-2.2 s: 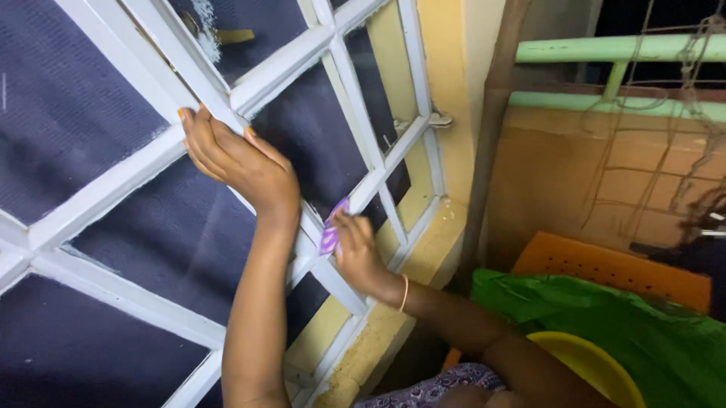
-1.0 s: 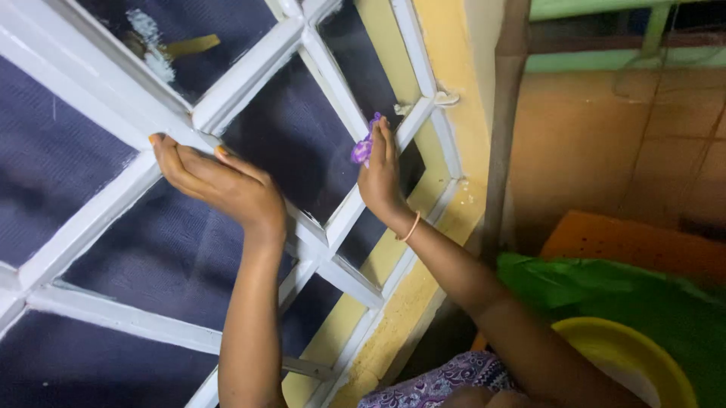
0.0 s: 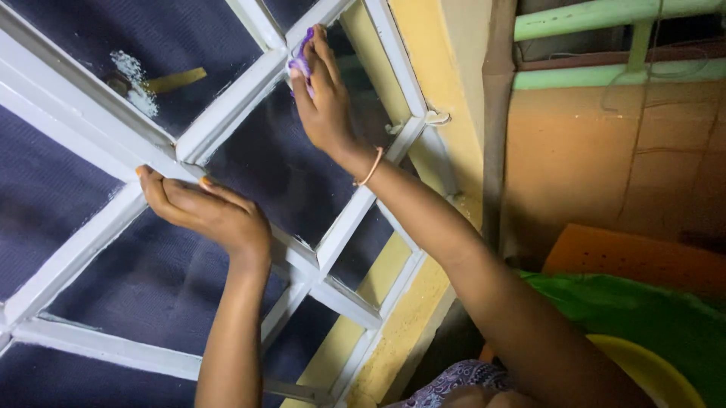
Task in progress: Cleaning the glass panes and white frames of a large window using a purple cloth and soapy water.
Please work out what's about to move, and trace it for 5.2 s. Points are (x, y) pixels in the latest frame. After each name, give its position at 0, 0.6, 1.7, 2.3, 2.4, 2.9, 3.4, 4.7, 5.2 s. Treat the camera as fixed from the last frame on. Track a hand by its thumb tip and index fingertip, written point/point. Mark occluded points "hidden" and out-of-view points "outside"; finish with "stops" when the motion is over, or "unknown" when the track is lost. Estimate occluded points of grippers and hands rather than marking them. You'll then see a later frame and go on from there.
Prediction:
purple patterned cloth: (302, 57) (328, 53) (389, 136) (409, 115) (408, 117) (373, 176) (355, 203) (366, 191) (360, 202)
white-framed glass window sash: (288, 68) (293, 67) (300, 86) (302, 96) (300, 98) (307, 112) (315, 144) (327, 136) (324, 140)
left hand: (201, 176)/(164, 170) (199, 179)/(169, 173) (195, 188)/(157, 181) (199, 195)/(165, 185) (197, 194)/(162, 186) (199, 194)/(156, 187) (309, 217)/(295, 199) (350, 249)/(340, 263) (349, 251)/(339, 263)
right hand: (296, 80)/(306, 44) (344, 58)/(326, 35) (399, 146)/(391, 131) (411, 123)/(406, 114) (410, 121)/(406, 112) (382, 181)/(373, 170) (364, 209)/(353, 196) (367, 193)/(362, 188) (369, 205)/(359, 199)

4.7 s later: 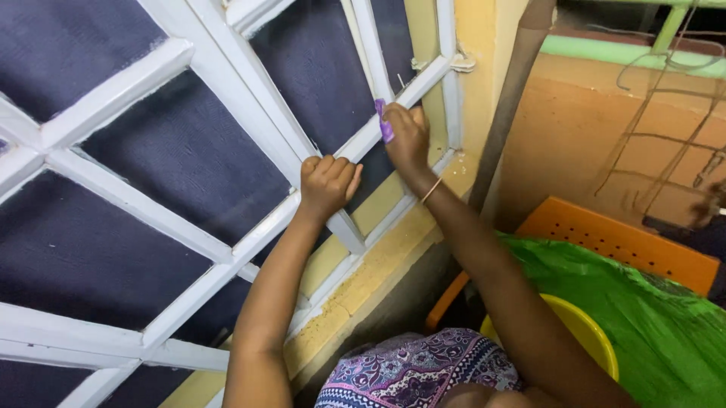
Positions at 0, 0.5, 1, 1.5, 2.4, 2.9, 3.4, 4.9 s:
purple patterned cloth: (385, 120) (377, 129) (323, 171) (246, 86) (203, 17) hidden hidden outside
white-framed glass window sash: (370, 48) (365, 51) (369, 68) (366, 74) (365, 50) (368, 46) (373, 44) outside
left hand: (359, 167)/(347, 177) (358, 169)/(346, 176) (313, 175)/(288, 169) (332, 165)/(314, 149) (326, 169)/(333, 143) (329, 161)/(335, 135) (332, 161)/(334, 133) (328, 148)/(334, 121)
right hand: (385, 122)/(382, 115) (384, 134)/(377, 125) (318, 167)/(316, 164) (250, 85)/(237, 75) (228, 23)/(202, 6) unknown

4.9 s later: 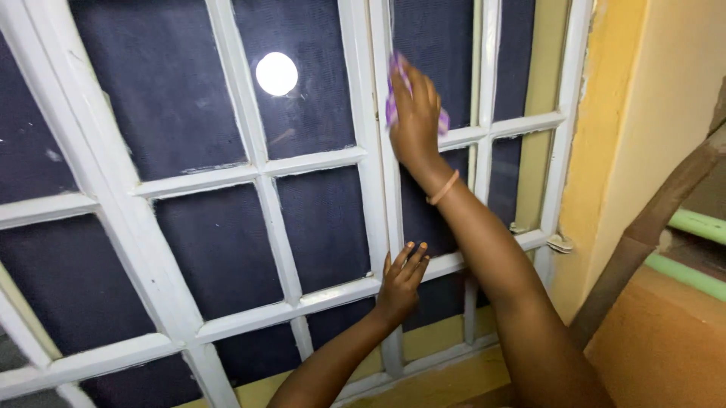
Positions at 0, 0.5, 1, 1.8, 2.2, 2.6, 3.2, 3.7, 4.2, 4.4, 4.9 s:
purple patterned cloth: (399, 100) (393, 39) (419, 3) outside outside outside (526, 54) (491, 140) (440, 150) (488, 143) (486, 215)
white-framed glass window sash: (484, 127) (498, 124) (490, 125) (491, 101) (502, 91) (494, 93) (490, 112) (493, 104) (494, 97) (500, 97) (501, 135)
left hand: (412, 277)/(426, 259) (419, 276)/(434, 261) (426, 276)/(434, 260) (427, 275)/(434, 258) (428, 277)/(433, 257) (433, 271)/(435, 259) (430, 279)/(434, 264) (428, 284)/(428, 267) (423, 281)/(427, 267) (422, 280)/(428, 266) (431, 285)/(435, 270)
right hand: (404, 100)/(394, 68) (402, 32)/(388, 1) unknown

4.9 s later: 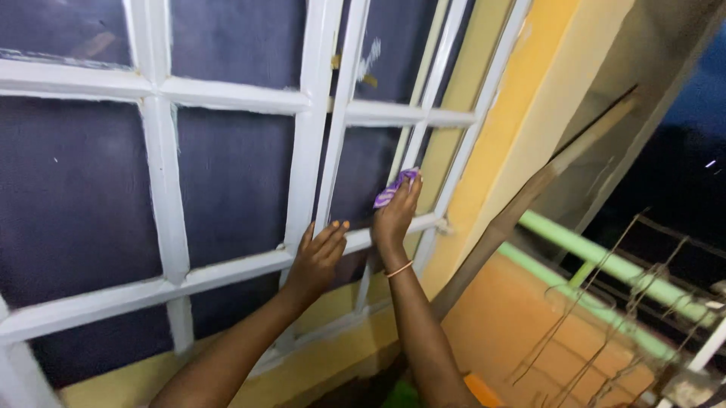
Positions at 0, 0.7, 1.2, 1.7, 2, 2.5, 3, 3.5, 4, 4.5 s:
purple patterned cloth: (395, 188) (382, 242) (421, 223) (418, 224) (384, 243) (341, 275) (388, 241) (395, 202) (348, 260) (316, 300)
white-framed glass window sash: (422, 113) (412, 155) (407, 166) (404, 176) (401, 196) (401, 200) (404, 199) (396, 194) (403, 197) (397, 219)
left hand: (339, 253)/(343, 238) (358, 269)/(357, 240) (351, 265)/(354, 243) (350, 269)/(352, 244) (355, 279)/(352, 247) (336, 253)/(348, 236) (327, 255)/(345, 241) (314, 250)/(323, 242) (324, 245)/(322, 246) (334, 246)/(323, 248)
right hand: (395, 193)/(406, 175) (376, 239)/(392, 228) (422, 222)/(430, 213) (419, 230)/(425, 218) (382, 245)/(390, 231) (343, 260)/(349, 244) (391, 247)/(391, 233) (397, 203)/(399, 192) (349, 261)/(353, 243) (307, 300)/(310, 290)

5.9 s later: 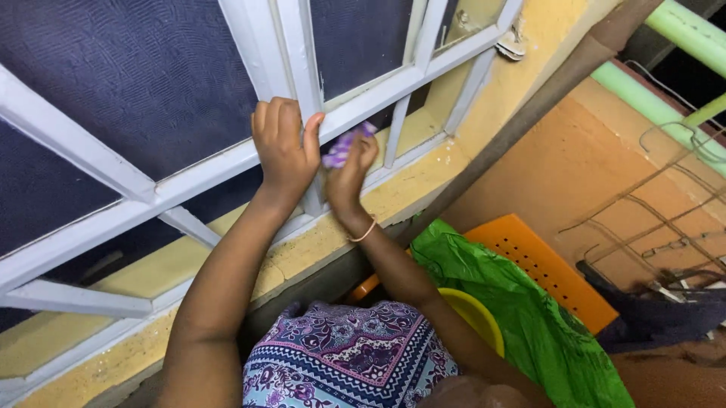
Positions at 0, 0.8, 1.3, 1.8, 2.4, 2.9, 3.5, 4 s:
purple patterned cloth: (345, 147) (366, 175) (338, 197) (399, 159) (392, 163) (392, 162) (440, 132) (440, 135)
white-framed glass window sash: (427, 36) (423, 44) (426, 48) (435, 24) (427, 24) (434, 26) (433, 33) (433, 27)
right hand: (346, 151)/(361, 136) (375, 167)/(370, 173) (340, 205)/(346, 186) (403, 160)/(404, 151) (391, 153)/(390, 148) (396, 155)/(395, 153) (443, 128)/(436, 128) (442, 132)/(437, 133)

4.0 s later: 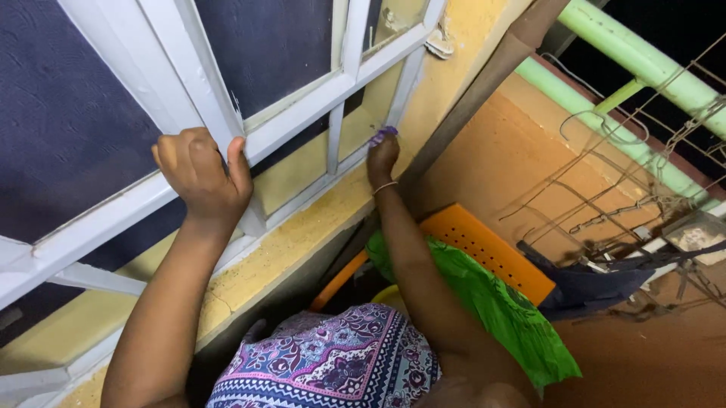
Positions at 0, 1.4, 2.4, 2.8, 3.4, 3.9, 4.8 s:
purple patterned cloth: (382, 136) (384, 114) (434, 325) (428, 317) (431, 309) (407, 313) (421, 306)
white-framed glass window sash: (353, 40) (351, 24) hidden hidden hidden hidden hidden
right hand: (384, 133)/(379, 134) (396, 123)/(399, 97) (442, 318)/(435, 323) (446, 334)/(449, 330) (423, 330)/(431, 319) (411, 310)/(408, 304) (432, 327)/(438, 323)

